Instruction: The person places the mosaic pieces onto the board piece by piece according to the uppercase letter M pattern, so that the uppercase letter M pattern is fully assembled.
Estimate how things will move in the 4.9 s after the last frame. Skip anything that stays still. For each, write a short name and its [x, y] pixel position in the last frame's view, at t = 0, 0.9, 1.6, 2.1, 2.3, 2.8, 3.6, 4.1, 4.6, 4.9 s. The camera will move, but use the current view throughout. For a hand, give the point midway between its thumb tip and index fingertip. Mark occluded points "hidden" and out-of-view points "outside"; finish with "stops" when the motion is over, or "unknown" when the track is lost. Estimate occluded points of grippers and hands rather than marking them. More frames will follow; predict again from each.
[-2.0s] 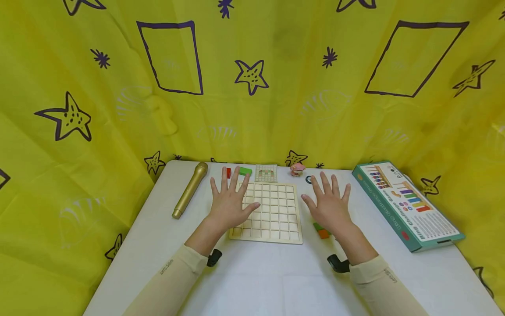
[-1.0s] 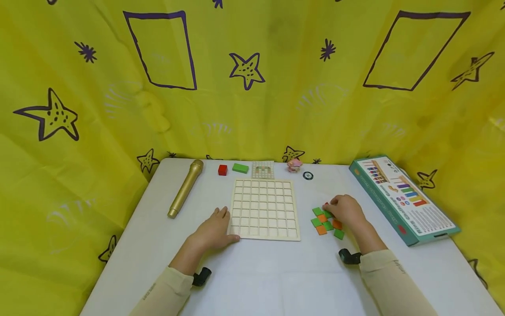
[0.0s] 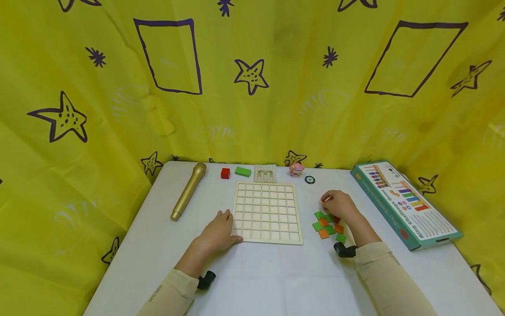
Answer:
red quarter-circle mosaic piece: [325, 200] [283, 188] [263, 192] [251, 199] stops
right hand: [326, 205] [289, 188] [267, 191] [255, 196] [253, 198] [251, 200] [252, 200] [258, 198] [275, 196] [284, 196]

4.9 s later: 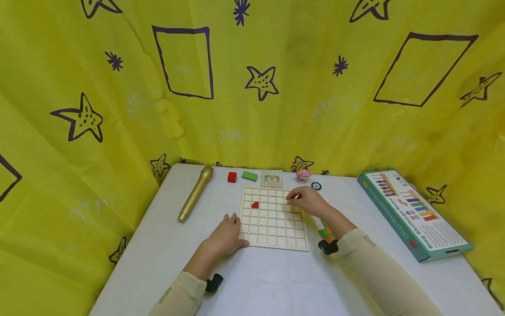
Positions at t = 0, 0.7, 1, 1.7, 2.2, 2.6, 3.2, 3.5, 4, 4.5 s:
green square mosaic piece: [326, 221] [326, 221] [326, 221] [326, 221] [326, 221] [325, 221] [326, 221] [323, 218] [314, 208] [302, 201]
right hand: [291, 201] [309, 204] [317, 208] [329, 221] [330, 223] [330, 223] [329, 223] [326, 219] [317, 209] [305, 201]

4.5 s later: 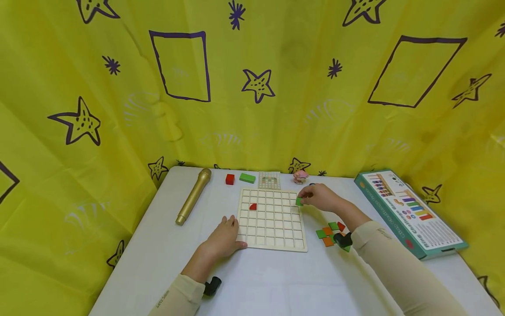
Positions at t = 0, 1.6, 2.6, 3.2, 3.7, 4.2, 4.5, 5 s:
green square mosaic piece: [299, 202] [270, 204] [261, 207] stops
right hand: [303, 201] [274, 202] [266, 205] [265, 207] [268, 206] [281, 206] [291, 209] [310, 214]

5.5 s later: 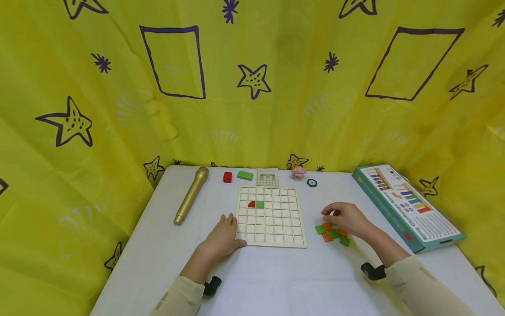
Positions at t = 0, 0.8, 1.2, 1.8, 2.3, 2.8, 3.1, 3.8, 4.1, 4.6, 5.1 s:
orange square mosaic piece: [342, 232] [343, 232] [343, 231] [343, 232] [343, 232] [337, 222] [325, 211] [299, 202] [292, 200] [283, 201] [274, 203]
right hand: [327, 218] [344, 231] [348, 233] [348, 233] [347, 233] [341, 221] [329, 211] [303, 202] [295, 200] [287, 200] [278, 201]

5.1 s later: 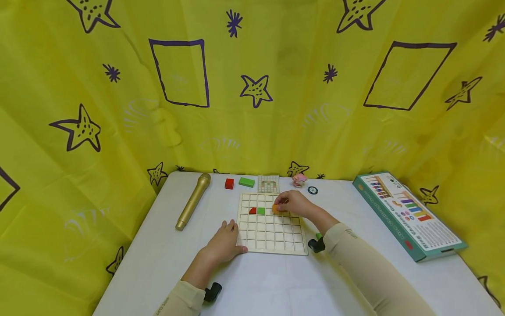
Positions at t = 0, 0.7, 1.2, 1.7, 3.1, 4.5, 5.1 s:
right hand: [279, 207] [273, 210] [273, 211] [273, 211] [300, 215] [340, 237] [346, 249]

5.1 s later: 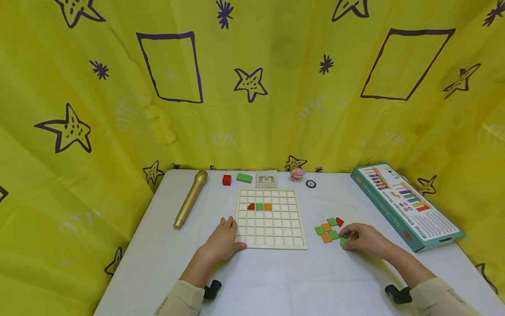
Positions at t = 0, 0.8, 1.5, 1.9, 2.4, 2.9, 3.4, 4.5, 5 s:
green square mosaic piece: [344, 241] [344, 242] [346, 238] [339, 222] [325, 209] [308, 201] [294, 200] [277, 205] [276, 206]
right hand: [345, 243] [346, 245] [351, 240] [342, 223] [329, 208] [311, 200] [298, 199] [281, 204] [279, 206]

